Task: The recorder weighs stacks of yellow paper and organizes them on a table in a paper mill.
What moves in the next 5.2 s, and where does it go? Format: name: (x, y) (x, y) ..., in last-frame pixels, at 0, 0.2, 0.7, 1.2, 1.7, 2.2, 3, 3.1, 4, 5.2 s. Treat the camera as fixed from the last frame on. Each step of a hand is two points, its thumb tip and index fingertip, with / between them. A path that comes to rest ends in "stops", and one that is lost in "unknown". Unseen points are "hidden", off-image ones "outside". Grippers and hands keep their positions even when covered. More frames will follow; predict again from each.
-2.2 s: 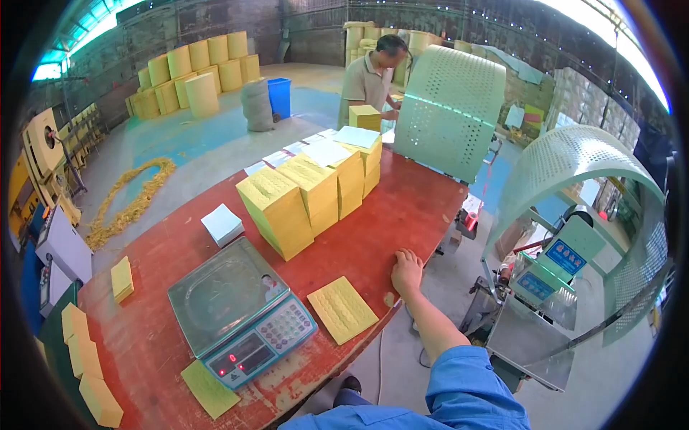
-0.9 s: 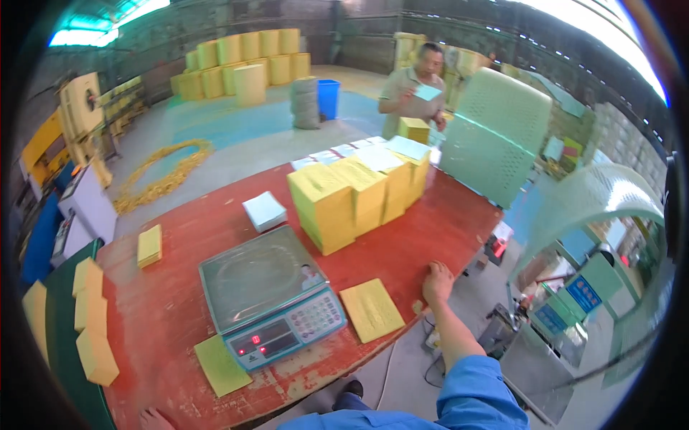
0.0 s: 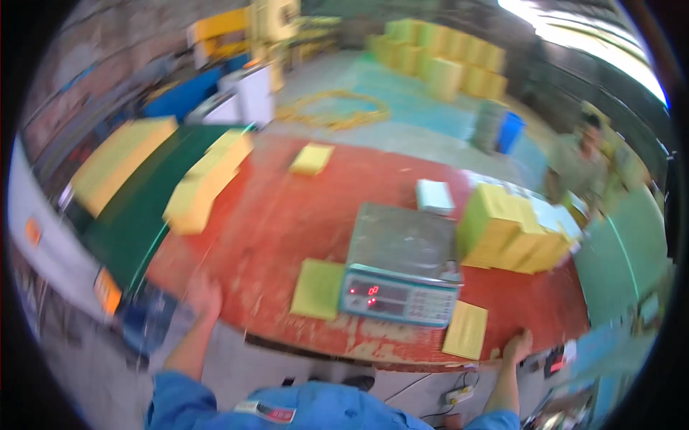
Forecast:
stack of yellow paper: (188, 206) (188, 206) (188, 206) (188, 206) (192, 209) (234, 289) (250, 312) (250, 318) (438, 255) (413, 228)
left hand: (216, 285)/(204, 272) (220, 299)/(212, 280) (146, 262)/(133, 271) (172, 192)/(173, 202) (184, 196)/(190, 204) (234, 279)/(239, 275) (236, 301)/(244, 297) (231, 311)/(238, 302) (403, 241)/(412, 233) (343, 279)/(357, 286)
right hand: (520, 338)/(525, 330) (522, 335)/(526, 328) (527, 339)/(530, 333) (463, 371)/(460, 364) (311, 359)/(306, 350) (272, 351)/(270, 349) (263, 347)/(261, 342) (266, 349)/(263, 342) (463, 287)/(456, 263) (415, 250)/(419, 235)

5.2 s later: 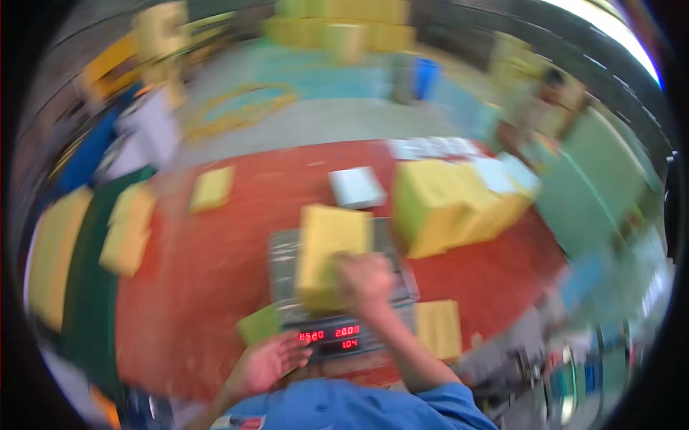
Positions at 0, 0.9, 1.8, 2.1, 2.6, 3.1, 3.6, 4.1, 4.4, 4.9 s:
stack of yellow paper: (124, 248) (124, 248) (158, 275) (209, 356) (198, 371) (196, 376) (183, 386) (188, 398) (196, 404) (311, 218)
left hand: (279, 337)/(298, 335) (108, 250)/(107, 252) (135, 247)/(133, 246) (203, 332)/(205, 314) (176, 376)/(160, 362) (193, 399)/(182, 379) (164, 396)/(182, 386) (177, 411)/(190, 397) (173, 417)/(184, 399) (261, 203)/(283, 198)
right hand: (344, 280)/(342, 265) (237, 393)/(231, 377) (224, 380)/(224, 373) (229, 382)/(225, 368) (204, 368)/(204, 346) (212, 386)/(208, 363) (200, 398)/(197, 373) (214, 413)/(205, 388) (241, 407)/(234, 387) (363, 217)/(351, 206)

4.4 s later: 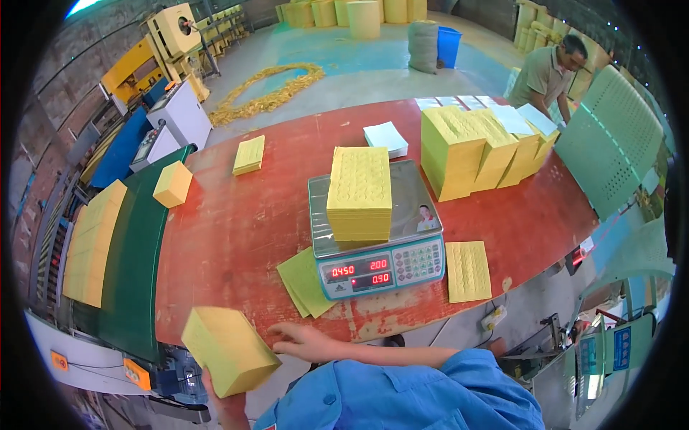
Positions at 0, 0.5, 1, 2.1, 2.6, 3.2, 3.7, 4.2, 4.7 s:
stack of yellow paper: (360, 195) (360, 195) (360, 195) (359, 220) (371, 213) stops
stack of yellow paper: (229, 350) (340, 141) (351, 153) (352, 158) (363, 155) stops
left hand: (204, 365)/(218, 348) (297, 128)/(317, 132) (327, 131)/(333, 143) (323, 179)/(336, 175) (248, 226)/(250, 219) (206, 331)/(199, 318) (208, 318)/(201, 311) (242, 225)/(252, 221) (328, 127)/(338, 139)
right hand: (274, 349)/(269, 330) (389, 144)/(378, 140) (390, 155)/(379, 156) (388, 161)/(381, 155) (455, 167)/(443, 154) (391, 321)/(378, 322) (401, 337)/(390, 340) (439, 296)/(425, 299) (396, 148)/(388, 147)

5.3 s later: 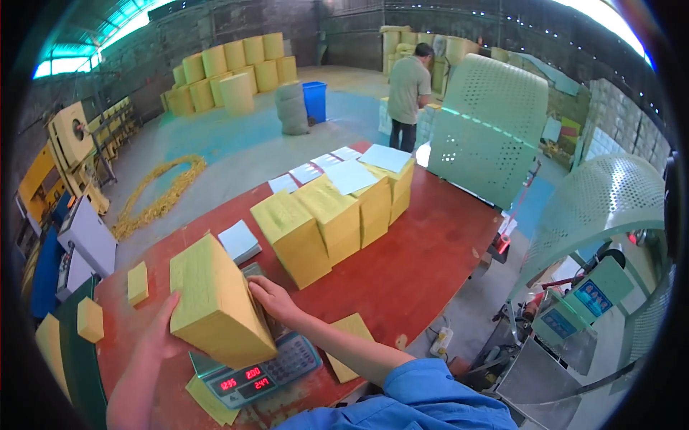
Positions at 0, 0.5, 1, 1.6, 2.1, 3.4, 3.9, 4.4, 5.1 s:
stack of yellow paper: (243, 339) (265, 328) (325, 319) (444, 267) (461, 233) (424, 193) (417, 186) (420, 188) (430, 176)
stack of yellow paper: (212, 296) (234, 284) (302, 271) (435, 226) (460, 196) (418, 162) (408, 154) (413, 151) (423, 145)
row of tall yellow paper stacks: (336, 216) (336, 216) (336, 216) (336, 216) (336, 216) (326, 222) (326, 218) (333, 210) (351, 197)
left hand: (172, 293)/(203, 296) (197, 285)/(225, 288) (259, 271)/(283, 278) (428, 229)/(424, 238) (459, 195)/(438, 203) (299, 280)/(278, 266) (300, 278)/(282, 266) (312, 265)/(293, 254) (332, 242)/(313, 233)
right hand: (251, 285)/(248, 280) (291, 307)/(287, 310) (353, 305)/(337, 302) (456, 251)/(448, 252) (450, 257)/(471, 240) (417, 209)/(437, 195) (408, 205)/(423, 189) (417, 208)/(426, 192) (414, 236)/(413, 225)

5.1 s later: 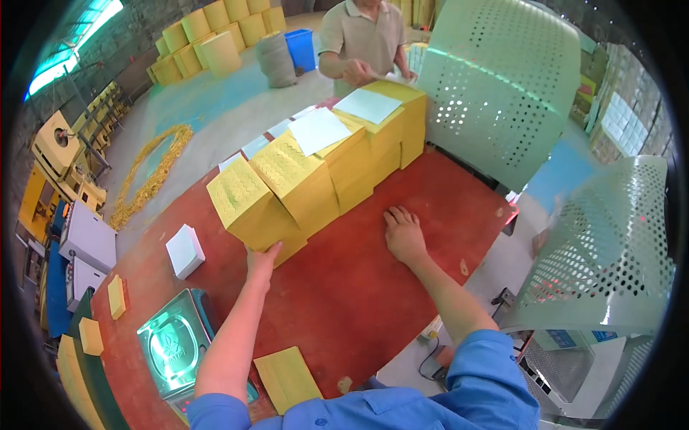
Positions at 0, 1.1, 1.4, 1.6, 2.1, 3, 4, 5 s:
row of tall yellow paper stacks: (309, 178) (297, 191) stops
right hand: (389, 229)/(389, 214) (374, 300)/(370, 284) (379, 290)/(378, 273) (379, 283)/(377, 268) (235, 412)/(221, 403) (235, 418)/(227, 414) (232, 423)/(223, 420) (232, 424)/(223, 420)

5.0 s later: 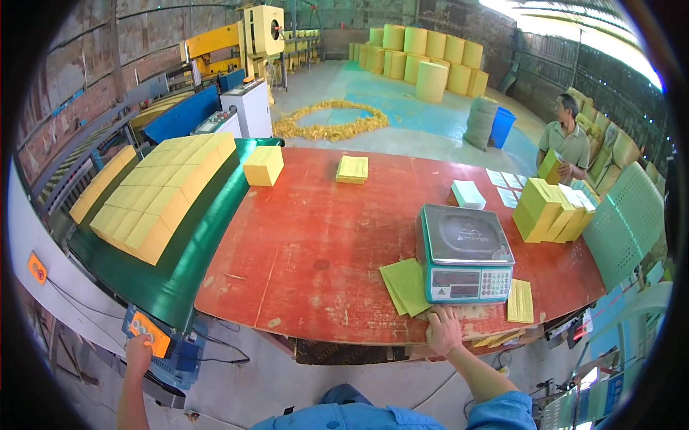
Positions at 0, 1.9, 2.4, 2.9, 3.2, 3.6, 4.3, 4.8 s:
left hand: (146, 348)/(148, 341) (143, 350)/(146, 339) (144, 351)/(147, 339) (139, 349)/(141, 340) (137, 339)/(141, 329) (138, 348)/(142, 341) (172, 293)/(170, 280) (300, 227)/(304, 211)
right hand: (432, 326)/(431, 317) (432, 326)/(431, 318) (431, 325)/(431, 317) (428, 326)/(429, 318) (427, 327)/(426, 319) (429, 327)/(429, 319) (431, 330)/(429, 320) (377, 323)/(370, 306)

